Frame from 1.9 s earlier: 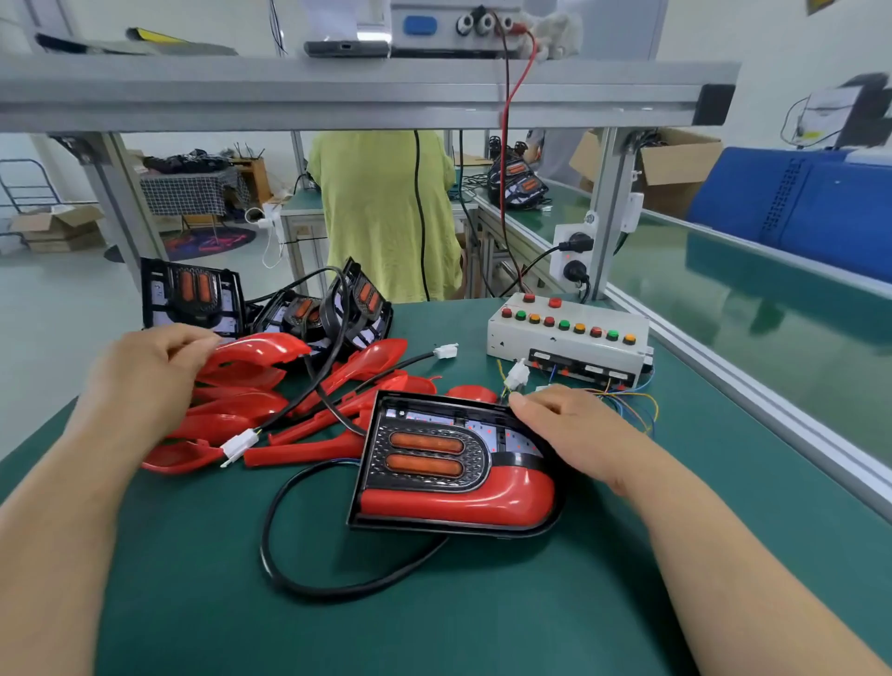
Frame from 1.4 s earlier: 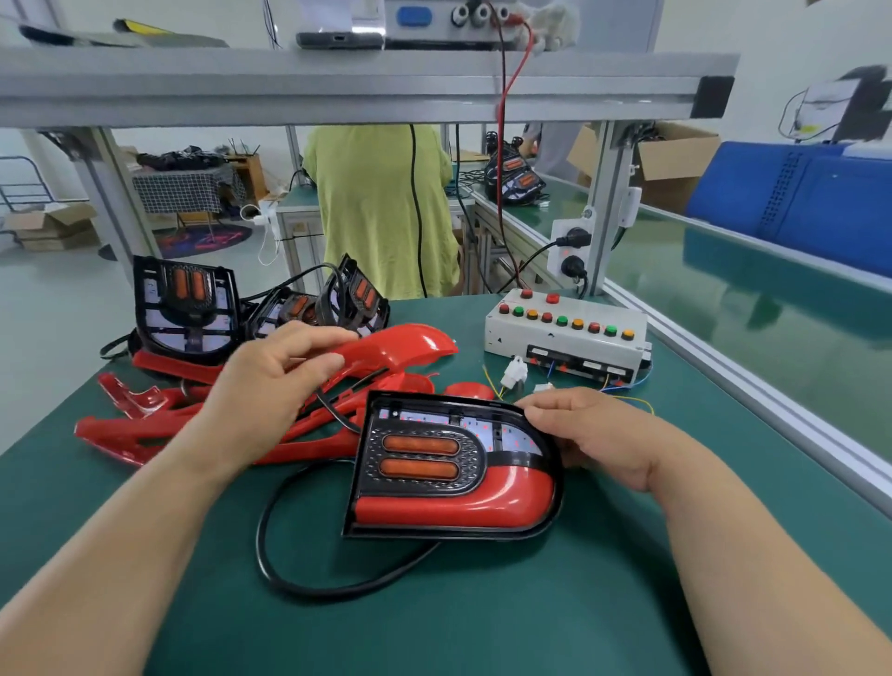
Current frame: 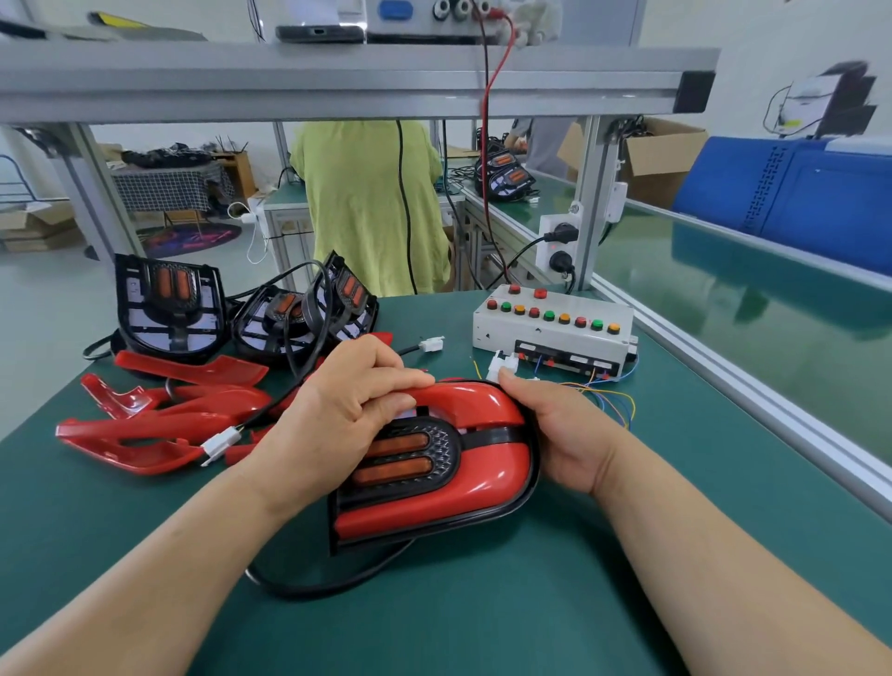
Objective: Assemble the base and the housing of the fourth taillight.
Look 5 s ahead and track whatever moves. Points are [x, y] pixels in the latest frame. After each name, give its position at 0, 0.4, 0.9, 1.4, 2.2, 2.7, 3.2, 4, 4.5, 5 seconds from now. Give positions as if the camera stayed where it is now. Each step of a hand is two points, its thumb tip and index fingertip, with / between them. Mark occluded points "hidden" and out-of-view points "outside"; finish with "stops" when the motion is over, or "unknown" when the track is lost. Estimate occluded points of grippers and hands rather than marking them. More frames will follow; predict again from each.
left hand: [410, 395]/[430, 374] [409, 406]/[432, 381] [402, 396]/[423, 373] [410, 403]/[430, 377] [407, 407]/[433, 384] [407, 408]/[434, 383] [368, 377]/[383, 402] [381, 383]/[395, 405] stops
right hand: [489, 372]/[456, 399] [489, 372]/[460, 399] [487, 372]/[458, 402] [487, 371]/[460, 401] [484, 373]/[459, 399] [471, 387]/[445, 402] [473, 397]/[459, 401] stops

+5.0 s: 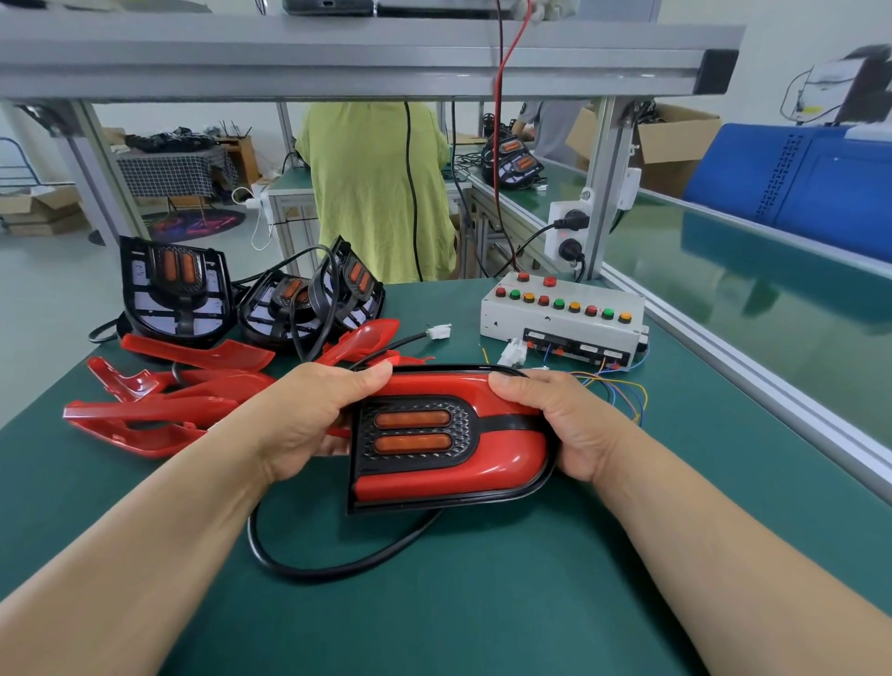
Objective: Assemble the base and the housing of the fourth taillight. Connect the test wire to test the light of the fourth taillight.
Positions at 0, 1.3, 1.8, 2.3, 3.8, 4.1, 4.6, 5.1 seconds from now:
black taillight base with cable: [452, 436] [452, 430] [401, 384] [407, 391] [457, 433] stops
curved red housing piece: [446, 383] [446, 380] [410, 335] [413, 343] [462, 393] stops
multicolored test wire with white connector: [619, 390] [619, 390] [619, 390] [619, 390] [619, 390] [619, 390] [547, 376] [514, 343]
left hand: [394, 369]/[404, 397] [382, 367]/[398, 381] [328, 329]/[372, 345] [334, 337]/[372, 353] [482, 329]/[489, 323] [471, 311]/[479, 308] [416, 315]/[406, 316] [455, 323]/[475, 310]
right hand: [484, 388]/[464, 388] [484, 380]/[465, 382] [482, 425]/[478, 431] [522, 388]/[536, 345] [528, 356]/[515, 340] [524, 346]/[510, 338] [551, 371]/[546, 372] [513, 356]/[511, 342]

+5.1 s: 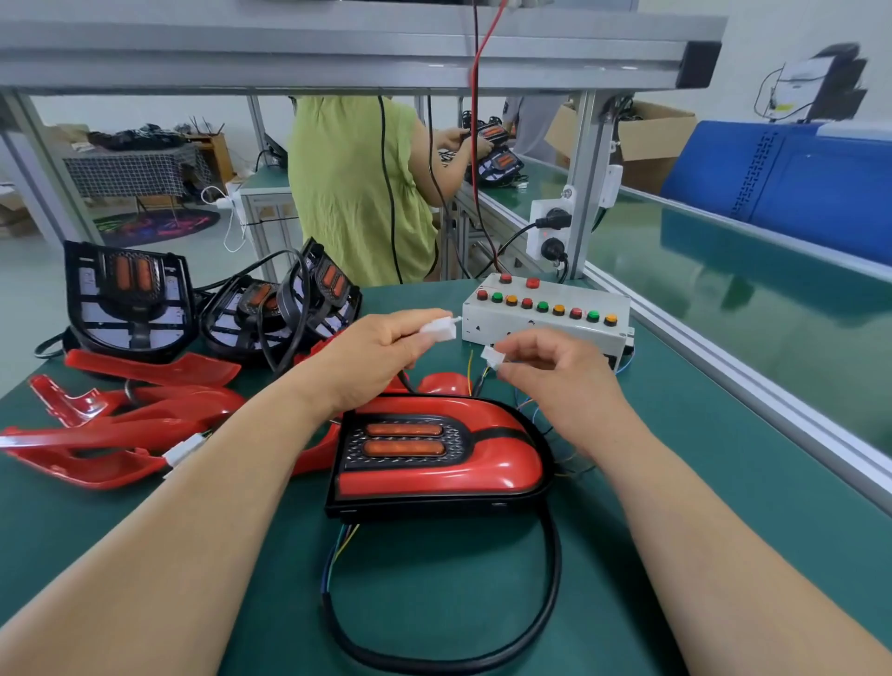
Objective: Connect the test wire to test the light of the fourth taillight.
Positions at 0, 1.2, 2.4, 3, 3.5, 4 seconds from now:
multicolored test wire with white connector: [496, 358] [486, 357] [480, 365] [476, 360] [508, 361] [535, 351]
left hand: [434, 331]/[455, 317] [462, 363]/[473, 358] [462, 365]/[466, 362] [455, 360]/[467, 346] [370, 335]/[392, 360] [398, 343]/[416, 368]
right hand: [496, 365]/[494, 351] [482, 369]/[490, 347] [478, 372]/[476, 372] [475, 368]/[473, 365] [502, 374]/[499, 377] [536, 373]/[516, 338]

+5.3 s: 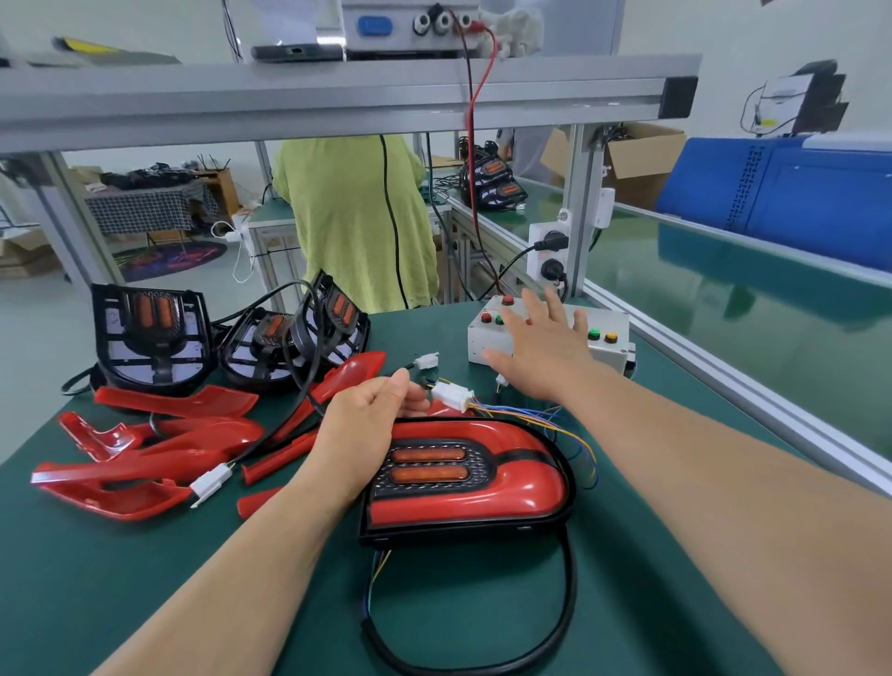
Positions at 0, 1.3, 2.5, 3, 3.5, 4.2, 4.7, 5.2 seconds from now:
right hand: [484, 347]/[501, 305] [467, 351]/[481, 313] [494, 352]/[515, 311] stops

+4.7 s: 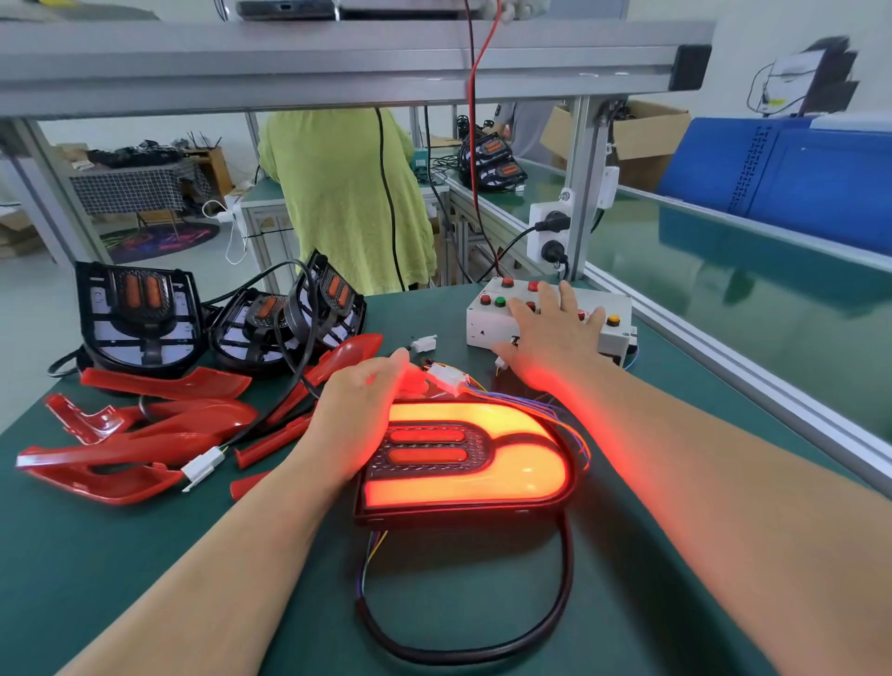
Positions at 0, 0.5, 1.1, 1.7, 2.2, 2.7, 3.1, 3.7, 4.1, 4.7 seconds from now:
multicolored test wire with white connector: [510, 397] [510, 397] [510, 397] [459, 377] [461, 376] [454, 373] [456, 369] [459, 375] [460, 373] [513, 380]
left hand: [398, 348]/[426, 378] [398, 346]/[425, 375] [397, 349]/[424, 377] [400, 350]/[425, 377] [434, 374]/[438, 344] [447, 380]/[451, 368] [443, 377]/[447, 367] [445, 380]/[451, 369] [442, 379]/[451, 366] [412, 368]/[415, 360]
right hand: [497, 339]/[512, 297] [496, 340]/[513, 296] [495, 342]/[512, 291] [428, 402]/[456, 377] [437, 387]/[438, 382] [443, 385]/[444, 374] [451, 380]/[449, 372] [450, 388]/[450, 377] [455, 387]/[457, 378] [507, 386]/[520, 385]

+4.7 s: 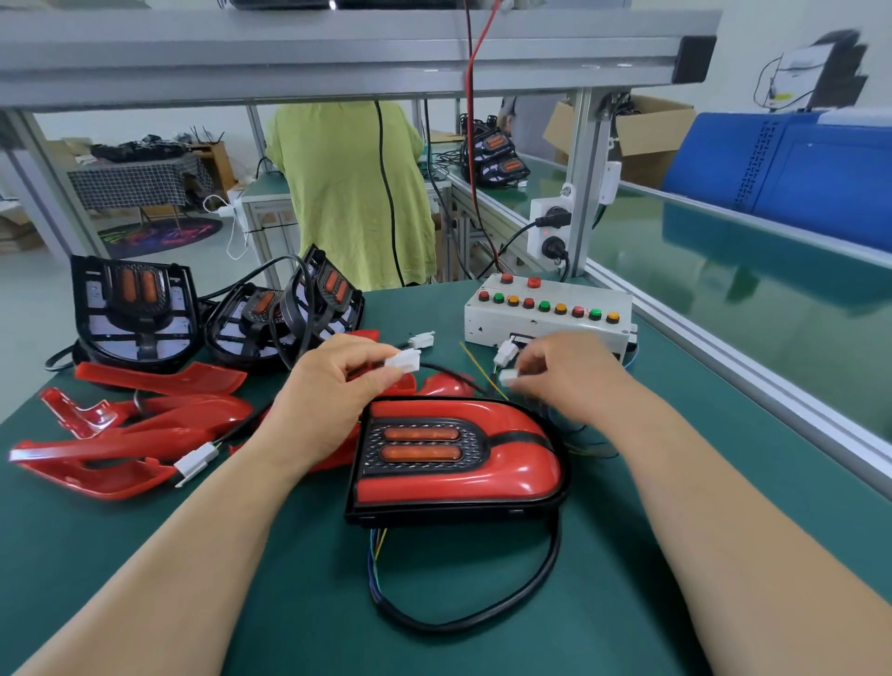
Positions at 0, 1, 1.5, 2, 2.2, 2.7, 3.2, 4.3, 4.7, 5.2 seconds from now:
black taillight base with cable: [456, 456] [466, 458] [412, 367] [360, 314] [365, 317] [384, 332] [413, 339] [470, 326] [476, 324] [454, 329]
curved red housing piece: [459, 410] [463, 413] [405, 311] [333, 273] [341, 274] [358, 290] [383, 303] [447, 279] [453, 281] [426, 291]
multicolored test wire with white connector: [510, 378] [520, 380] [551, 430] [615, 406] stops
left hand: [407, 364]/[410, 357] [422, 387]/[416, 384] [354, 317]/[381, 340] [285, 307]/[302, 323] [285, 310]/[302, 331] [298, 311]/[315, 332] [332, 319]/[323, 335] [425, 378]/[454, 389] [439, 370]/[443, 411] [405, 371]/[421, 357]
right hand: [504, 384]/[517, 382] [516, 385]/[494, 379] [490, 346]/[473, 337] [495, 438]/[513, 421] [515, 428]/[509, 426] [497, 415]/[510, 427] [484, 306]/[451, 320] [530, 290]/[456, 304] [538, 292]/[470, 305] [521, 292]/[464, 299]

